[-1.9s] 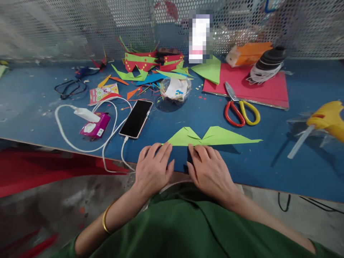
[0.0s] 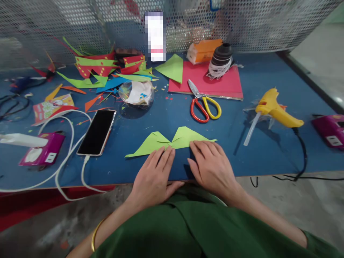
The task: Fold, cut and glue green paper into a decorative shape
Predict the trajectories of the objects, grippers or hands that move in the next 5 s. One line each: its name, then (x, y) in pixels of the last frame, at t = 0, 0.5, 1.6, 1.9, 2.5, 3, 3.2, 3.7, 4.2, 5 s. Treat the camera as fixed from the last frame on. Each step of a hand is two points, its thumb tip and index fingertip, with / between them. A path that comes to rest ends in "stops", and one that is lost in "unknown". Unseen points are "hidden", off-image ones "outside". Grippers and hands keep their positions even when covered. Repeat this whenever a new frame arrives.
left hand: (185, 181)/(175, 151) (193, 186)/(178, 151) (164, 153)/(165, 152) (165, 151)/(166, 151) (165, 150)/(166, 152) (166, 147)/(164, 152) (166, 147)/(163, 153) (169, 152)/(172, 150) (185, 172)/(175, 151) (190, 173)/(180, 146)
right hand: (190, 158)/(192, 143) (189, 160)/(185, 145) (184, 153)/(179, 147) (180, 149)/(176, 148) (177, 146)/(178, 148) (178, 144)/(178, 147) (178, 144)/(178, 147) (179, 143)/(178, 147) (184, 142)/(185, 145) (195, 139)/(195, 142)

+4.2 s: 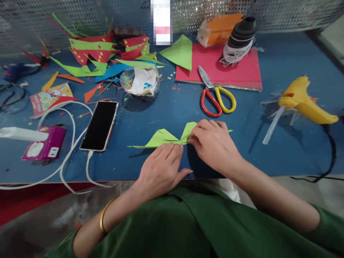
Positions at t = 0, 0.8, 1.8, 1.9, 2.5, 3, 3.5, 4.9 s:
left hand: (194, 171)/(183, 147) (199, 171)/(188, 142) (199, 168)/(192, 142) (199, 168)/(192, 142) (194, 165)/(189, 143) (195, 164)/(187, 142) (167, 151)/(170, 146) (142, 147)/(142, 153)
right hand: (193, 137)/(193, 141) (204, 134)/(204, 138) (225, 129)/(224, 132) (231, 127)/(228, 127) (185, 172)/(189, 142) (208, 158)/(229, 129) (183, 162)/(178, 144) (175, 166)/(169, 148)

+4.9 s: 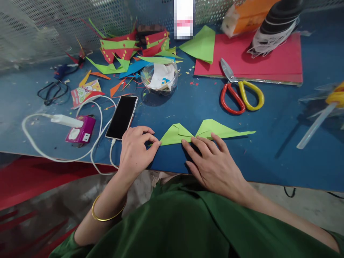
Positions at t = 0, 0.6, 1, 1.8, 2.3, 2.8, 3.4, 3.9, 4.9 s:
yellow hot glue gun: (338, 95) (338, 95) (338, 95) (338, 95) (338, 95) (338, 95) (338, 95) (338, 95) outside
left hand: (157, 139)/(157, 145) (181, 157)/(185, 143) (165, 142)/(166, 143) (161, 142)/(159, 147) (178, 157)/(182, 144) (157, 163)/(156, 146) (192, 163)/(190, 143) (170, 163)/(169, 143) (190, 145)/(190, 139)
right hand: (188, 160)/(182, 142) (188, 159)/(183, 142) (188, 161)/(183, 142) (188, 160)/(180, 142) (189, 159)/(181, 143) (190, 160)/(181, 143) (207, 158)/(203, 140) (236, 151)/(236, 134) outside

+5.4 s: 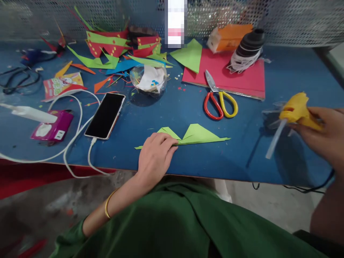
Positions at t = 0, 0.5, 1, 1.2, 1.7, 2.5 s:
yellow hot glue gun: (299, 112) (267, 134) (225, 163) stops
left hand: (175, 145)/(177, 145) (176, 149)/(180, 149) (176, 151)/(181, 152) stops

